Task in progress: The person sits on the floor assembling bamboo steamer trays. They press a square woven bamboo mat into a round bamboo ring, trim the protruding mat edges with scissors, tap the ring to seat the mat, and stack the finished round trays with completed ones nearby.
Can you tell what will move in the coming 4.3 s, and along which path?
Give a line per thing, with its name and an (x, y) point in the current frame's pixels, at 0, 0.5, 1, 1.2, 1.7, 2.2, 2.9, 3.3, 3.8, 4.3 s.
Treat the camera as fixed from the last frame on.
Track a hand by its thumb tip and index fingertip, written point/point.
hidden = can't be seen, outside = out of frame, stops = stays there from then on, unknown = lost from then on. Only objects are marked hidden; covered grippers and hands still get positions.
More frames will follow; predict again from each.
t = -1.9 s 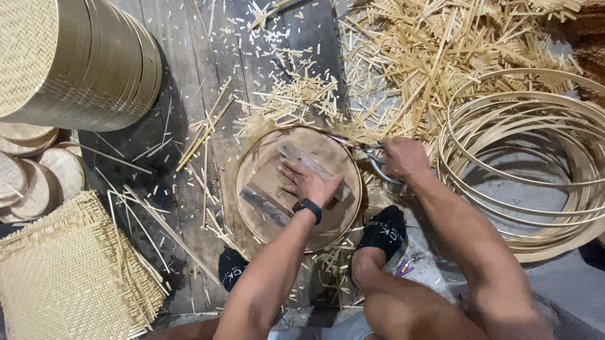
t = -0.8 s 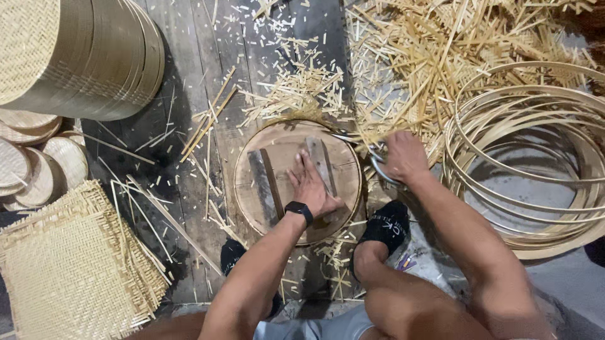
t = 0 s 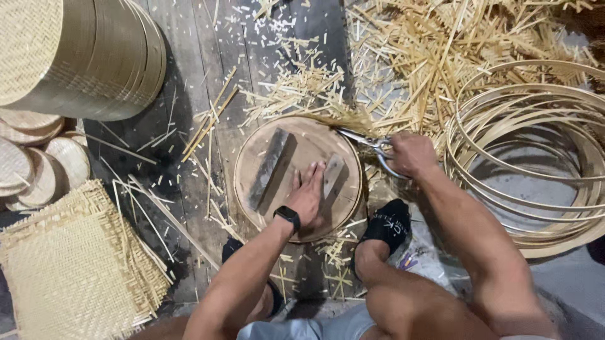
metal scissors: (374, 148) (377, 151) (370, 151) (358, 142) (396, 119) (411, 128) stops
round wooden mold: (298, 179) (299, 179) (297, 180) (297, 180) (297, 181) (297, 189) (297, 190) (298, 186) (308, 166) (306, 163)
round woven bamboo tray: (298, 179) (299, 179) (297, 180) (297, 180) (297, 181) (297, 188) (297, 189) (298, 185) (307, 165) (305, 164)
left hand: (322, 210)/(320, 161) (310, 223)/(327, 174) (301, 209)/(326, 187) (301, 207)/(327, 187) (301, 216)/(328, 188) (312, 115)/(292, 118) (311, 120)/(301, 122) (258, 144)/(251, 143) (261, 195)/(259, 198) (274, 212)/(270, 215)
right hand: (382, 152)/(393, 147) (382, 156)/(393, 147) (381, 158)/(395, 154) (368, 153)/(386, 141) (386, 121)/(396, 128) (358, 186)/(366, 189) (358, 189)/(361, 194) (354, 205)/(359, 204) (368, 183)/(370, 182) (364, 187)/(367, 188)

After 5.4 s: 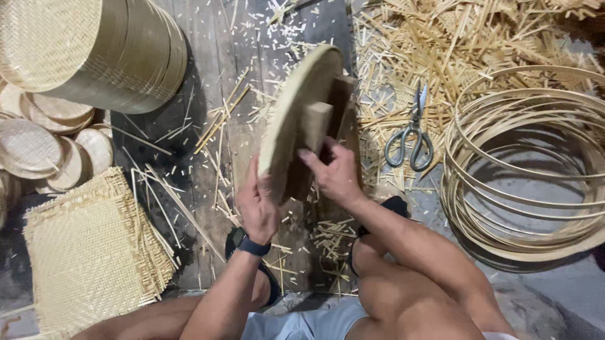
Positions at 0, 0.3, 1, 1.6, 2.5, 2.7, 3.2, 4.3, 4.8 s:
round wooden mold: (317, 132) (382, 164) (288, 139) stops
round woven bamboo tray: (291, 115) (296, 107) (280, 148) (294, 144) (42, 13) (49, 17) stops
left hand: (269, 176)/(258, 148) (252, 135)/(247, 116) (203, 117)/(217, 125) (377, 161)/(361, 135) (92, 45)/(95, 28) (96, 53)/(100, 39) (93, 57)/(98, 46) (99, 83)/(88, 40) (160, 245)/(117, 255)
right hand: (303, 154)/(306, 145) (419, 171)/(400, 160) (370, 186)/(359, 185) (372, 199)/(375, 203) (377, 190)/(377, 195) (376, 190)/(376, 193) (375, 189)/(375, 193) (376, 187)/(378, 192) (374, 183)/(378, 188)

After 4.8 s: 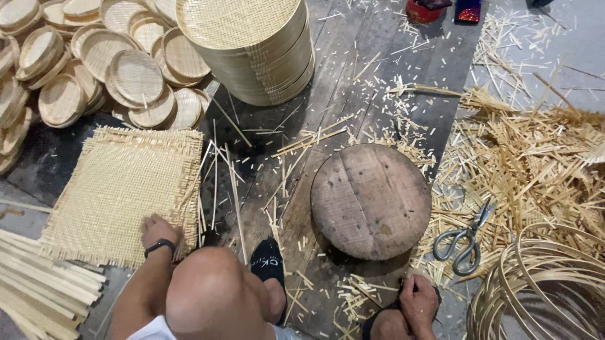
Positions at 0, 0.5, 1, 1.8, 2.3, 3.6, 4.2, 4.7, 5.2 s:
square woven bamboo mat: (125, 196) (123, 195) (149, 174) (364, 204) (369, 206) (370, 206) (400, 221) (375, 200) (371, 206)
left hand: (190, 225)/(150, 214) (172, 216)/(164, 221) (179, 179)/(178, 183) (375, 214)/(371, 186) (316, 193)/(303, 189) (322, 184)/(312, 183) (367, 259)/(370, 260) (318, 191)/(311, 184) (344, 247)/(353, 203)
right hand: (409, 273)/(410, 279) (411, 272)/(409, 275) (411, 268)/(409, 271) (420, 247)/(420, 251) (383, 242)/(406, 219) (371, 231)/(387, 206) (370, 251)/(374, 228) (364, 237)/(370, 214) (365, 246)/(374, 221)

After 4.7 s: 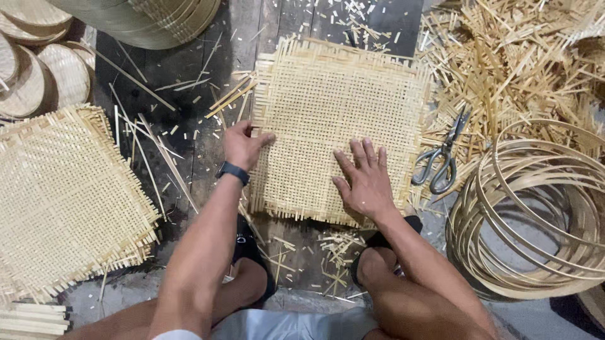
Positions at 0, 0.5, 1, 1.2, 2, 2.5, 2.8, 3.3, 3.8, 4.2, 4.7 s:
square woven bamboo mat: (337, 132) (333, 142) (336, 147) stops
bamboo ring: (560, 187) (560, 187) (595, 212) outside (396, 147) (367, 131) (374, 131) (364, 170) (339, 130) (336, 137) (334, 135)
left hand: (271, 135)/(261, 128) (314, 191)/(314, 141) (323, 203)/(317, 152) (339, 176)/(319, 132) (249, 97)/(278, 95) (243, 110)/(247, 123) (245, 112)/(263, 124) (259, 121)/(261, 140) (257, 122)/(254, 119) (264, 137)/(258, 132) (265, 134)/(259, 130)
right hand: (333, 177)/(335, 149) (336, 185)/(341, 155) (548, 234)/(548, 224) (589, 253)/(592, 242) outside/(580, 89) (520, 142)/(512, 109) (510, 147)/(502, 122) (493, 135)/(476, 162) (413, 146)/(420, 132) (402, 156)/(409, 146) (402, 154)/(408, 149)

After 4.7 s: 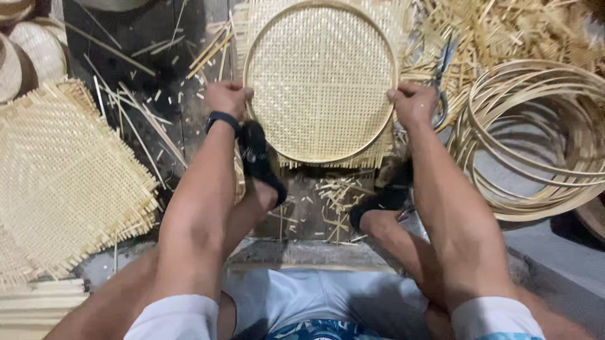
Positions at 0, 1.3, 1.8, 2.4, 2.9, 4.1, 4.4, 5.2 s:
square woven bamboo mat: (321, 80) (332, 83) (323, 88) (326, 100) (327, 103) (323, 90) (324, 86) (319, 88)
bamboo ring: (320, 81) (325, 90) (323, 99) (325, 108) (325, 110) (321, 97) (323, 90) (317, 91)
left hand: (251, 90)/(243, 87) (316, 14)/(305, 24) (320, 18)/(316, 32) (328, 22)/(317, 36) (325, 23)/(311, 38) (259, 35)/(258, 56) (253, 37)/(251, 54) (234, 62)/(250, 72)
right hand: (392, 94)/(398, 88) (290, 173)/(293, 140) (344, 20)/(345, 18) (379, 48)/(375, 69) (378, 44)/(373, 65) (314, 128)/(319, 99) (295, 164)/(292, 139) (382, 79)/(387, 83)

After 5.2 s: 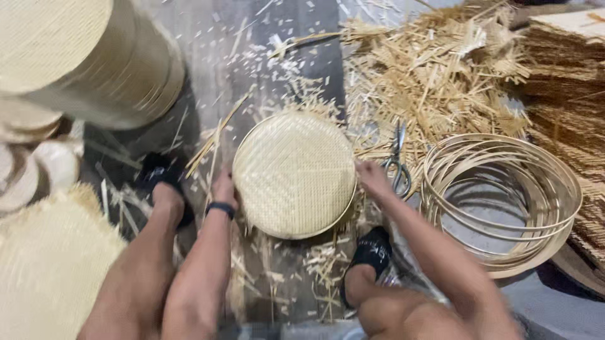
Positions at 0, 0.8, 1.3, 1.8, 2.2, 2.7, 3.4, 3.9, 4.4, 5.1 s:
metal scissors: (396, 161) (396, 161) (396, 161) (396, 154) (392, 164) (397, 188) (377, 182) (370, 175) (369, 175) (373, 182)
round wooden mold: hidden (310, 188) (308, 188) (307, 201) (304, 203) (308, 183) (311, 181) (311, 184) (309, 189) (304, 192)
square woven bamboo mat: (294, 174) (310, 188) (308, 189) (307, 202) (304, 205) (307, 185) (311, 183) (311, 185) (308, 190) (304, 192)
bamboo ring: (294, 174) (310, 188) (308, 189) (307, 202) (304, 205) (307, 185) (311, 183) (311, 185) (308, 190) (304, 192)
left hand: (223, 158)/(237, 163) (239, 169)/(251, 170) (293, 198)/(253, 185) (287, 207)/(253, 193) (293, 216)/(251, 210) (298, 200)/(259, 198) (303, 199)/(264, 195) (301, 201)/(260, 186) (293, 203)/(260, 180) (341, 206)/(314, 171)
right hand: (346, 161)/(352, 162) (371, 170)/(369, 165) (323, 182)/(319, 152) (365, 178)/(382, 163) (394, 164)/(414, 153) (385, 207)/(391, 206) (379, 196)/(395, 191) (377, 191)/(392, 185) stops

